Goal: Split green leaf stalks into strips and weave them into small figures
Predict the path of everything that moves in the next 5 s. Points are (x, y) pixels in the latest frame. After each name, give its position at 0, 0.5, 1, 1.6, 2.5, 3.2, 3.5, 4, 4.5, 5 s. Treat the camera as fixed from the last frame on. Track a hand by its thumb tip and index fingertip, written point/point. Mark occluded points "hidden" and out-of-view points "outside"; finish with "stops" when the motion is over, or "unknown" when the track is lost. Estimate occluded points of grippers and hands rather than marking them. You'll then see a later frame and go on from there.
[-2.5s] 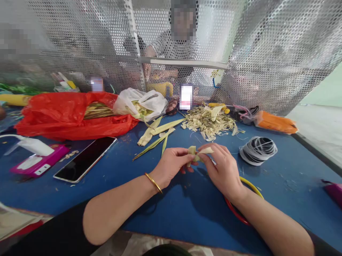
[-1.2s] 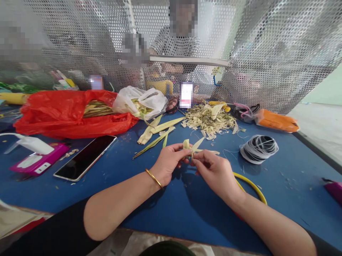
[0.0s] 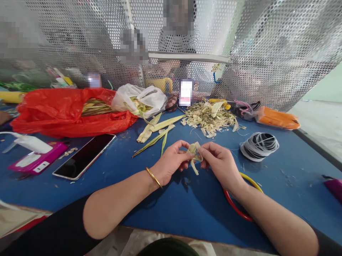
pale green woven leaf strip figure: (194, 151) (193, 153) (194, 155) (198, 169) (200, 168) (196, 155) (193, 152) (192, 150) (193, 149) (192, 152)
left hand: (199, 153)/(191, 151) (201, 153)/(191, 152) (198, 161)/(194, 156) (200, 171)/(198, 173) (209, 175)/(204, 180) (202, 156)/(195, 164) (203, 156)/(193, 163) (203, 155)/(193, 161) (202, 154)/(198, 158) (199, 150)/(196, 156)
right hand: (199, 147)/(200, 156) (196, 155)/(200, 161) (197, 153)/(198, 151) (196, 155)/(199, 161) (202, 146)/(205, 154) (199, 146)/(204, 156) (194, 161)/(191, 158) (188, 170)/(188, 171) (195, 167)/(193, 174) (190, 178)/(190, 187)

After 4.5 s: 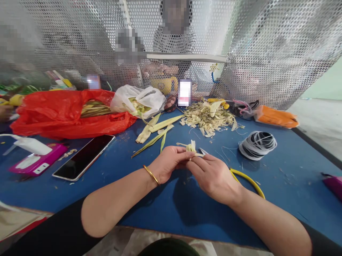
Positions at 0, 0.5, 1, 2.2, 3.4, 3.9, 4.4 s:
pale green woven leaf strip figure: (191, 149) (190, 151) (188, 150) (195, 157) (192, 160) (195, 161) (192, 155)
left hand: (200, 154)/(197, 157) (198, 149)/(194, 155) (195, 145)/(192, 151) (201, 159)/(195, 163) (201, 159)/(198, 166) (203, 156)/(202, 167) (199, 151)/(196, 161)
right hand: (193, 166)/(191, 174) (188, 178)/(189, 186) (194, 155)/(197, 158) (197, 148)/(201, 157) (187, 148)/(192, 155) (200, 138)/(199, 146) (199, 146)/(199, 154)

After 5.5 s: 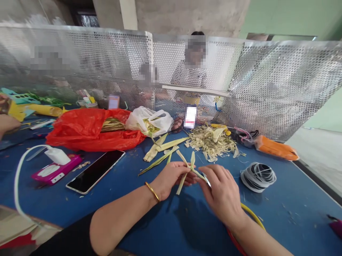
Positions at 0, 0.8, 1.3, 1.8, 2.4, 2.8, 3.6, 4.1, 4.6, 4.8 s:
pale green woven leaf strip figure: (191, 168) (191, 172) (193, 174) (195, 179) (195, 183) (193, 176) (193, 174) (193, 174) (192, 173) (192, 170)
left hand: (195, 170)/(196, 172) (193, 173)/(193, 171) (197, 171)/(197, 176) (201, 181)/(196, 188) (200, 175)/(200, 188) (199, 173)/(199, 181) (195, 171)/(196, 176) (196, 170)/(197, 177) (196, 173)/(195, 175) (195, 170)/(198, 173)
right hand: (197, 178)/(197, 172) (198, 183)/(206, 192) (202, 164)/(204, 177) (206, 165)/(206, 158) (203, 166)/(199, 171) (204, 166)/(202, 165) (197, 179)/(193, 186) (196, 178)/(189, 183) (201, 170)/(201, 173) (198, 173)/(196, 174)

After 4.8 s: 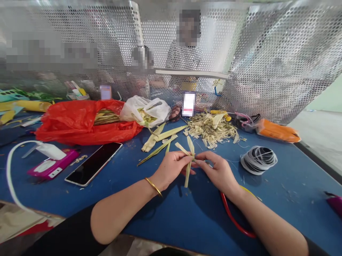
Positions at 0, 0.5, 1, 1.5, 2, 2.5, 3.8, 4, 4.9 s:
pale green woven leaf strip figure: (192, 157) (195, 159) (194, 161) (192, 164) (193, 169) (191, 164) (193, 164) stops
left hand: (194, 157)/(198, 160) (185, 142)/(195, 159) (190, 148)/(201, 159) (197, 164)/(198, 166) (199, 166)/(197, 178) (192, 165)/(194, 172) (196, 162)/(200, 159) (199, 164)/(200, 162) (200, 166)/(200, 166)
right hand: (197, 160)/(195, 161) (200, 159)/(198, 163) (202, 158)/(202, 164) (200, 159)/(199, 163) (201, 160)/(202, 165) (198, 166)/(195, 169) (199, 161)/(200, 167) (198, 161)/(200, 168) (201, 158)/(201, 164)

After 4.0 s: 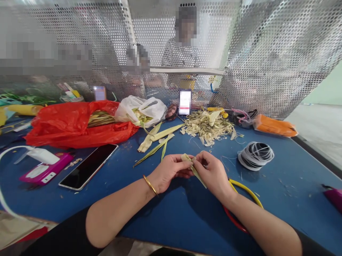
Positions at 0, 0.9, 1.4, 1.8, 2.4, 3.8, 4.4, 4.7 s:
pale green woven leaf strip figure: (190, 162) (192, 162) (190, 159) (186, 156) (189, 158) (190, 160) (185, 155) (186, 156)
left hand: (195, 162)/(196, 160) (196, 164)/(196, 165) (195, 160)/(189, 158) (192, 156)/(186, 154) (194, 161)/(189, 159) (194, 161)/(190, 161) (190, 156)/(185, 156) (192, 157)/(187, 157)
right hand: (194, 159)/(196, 166) (197, 156)/(198, 162) (194, 156)/(198, 164) (192, 162)/(190, 161) (192, 158)/(193, 152) (191, 159)/(187, 155) (199, 155)/(196, 155) (196, 156)/(195, 156)

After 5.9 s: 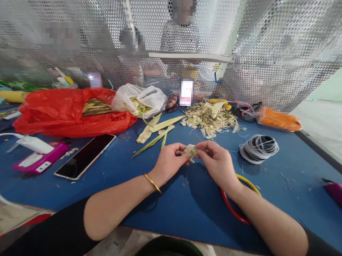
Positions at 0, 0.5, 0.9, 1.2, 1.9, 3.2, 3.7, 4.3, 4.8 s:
pale green woven leaf strip figure: (191, 151) (191, 152) (192, 156) (193, 158) (193, 157) (192, 158) (192, 156) (192, 158) (198, 165)
left hand: (198, 154)/(193, 153) (195, 156)/(194, 152) (193, 160)/(193, 151) (196, 161)/(192, 151) (198, 159)/(199, 154) (194, 162)/(190, 142) (197, 160)/(189, 155) (197, 160)/(196, 163) (197, 169)/(197, 172)
right hand: (197, 150)/(196, 149) (196, 151)/(197, 149) (197, 154)/(198, 146) (195, 155)/(195, 149) (195, 155)/(200, 153) (195, 154)/(199, 148) (195, 154)/(198, 154) (194, 154)/(195, 155) (195, 152)/(198, 158)

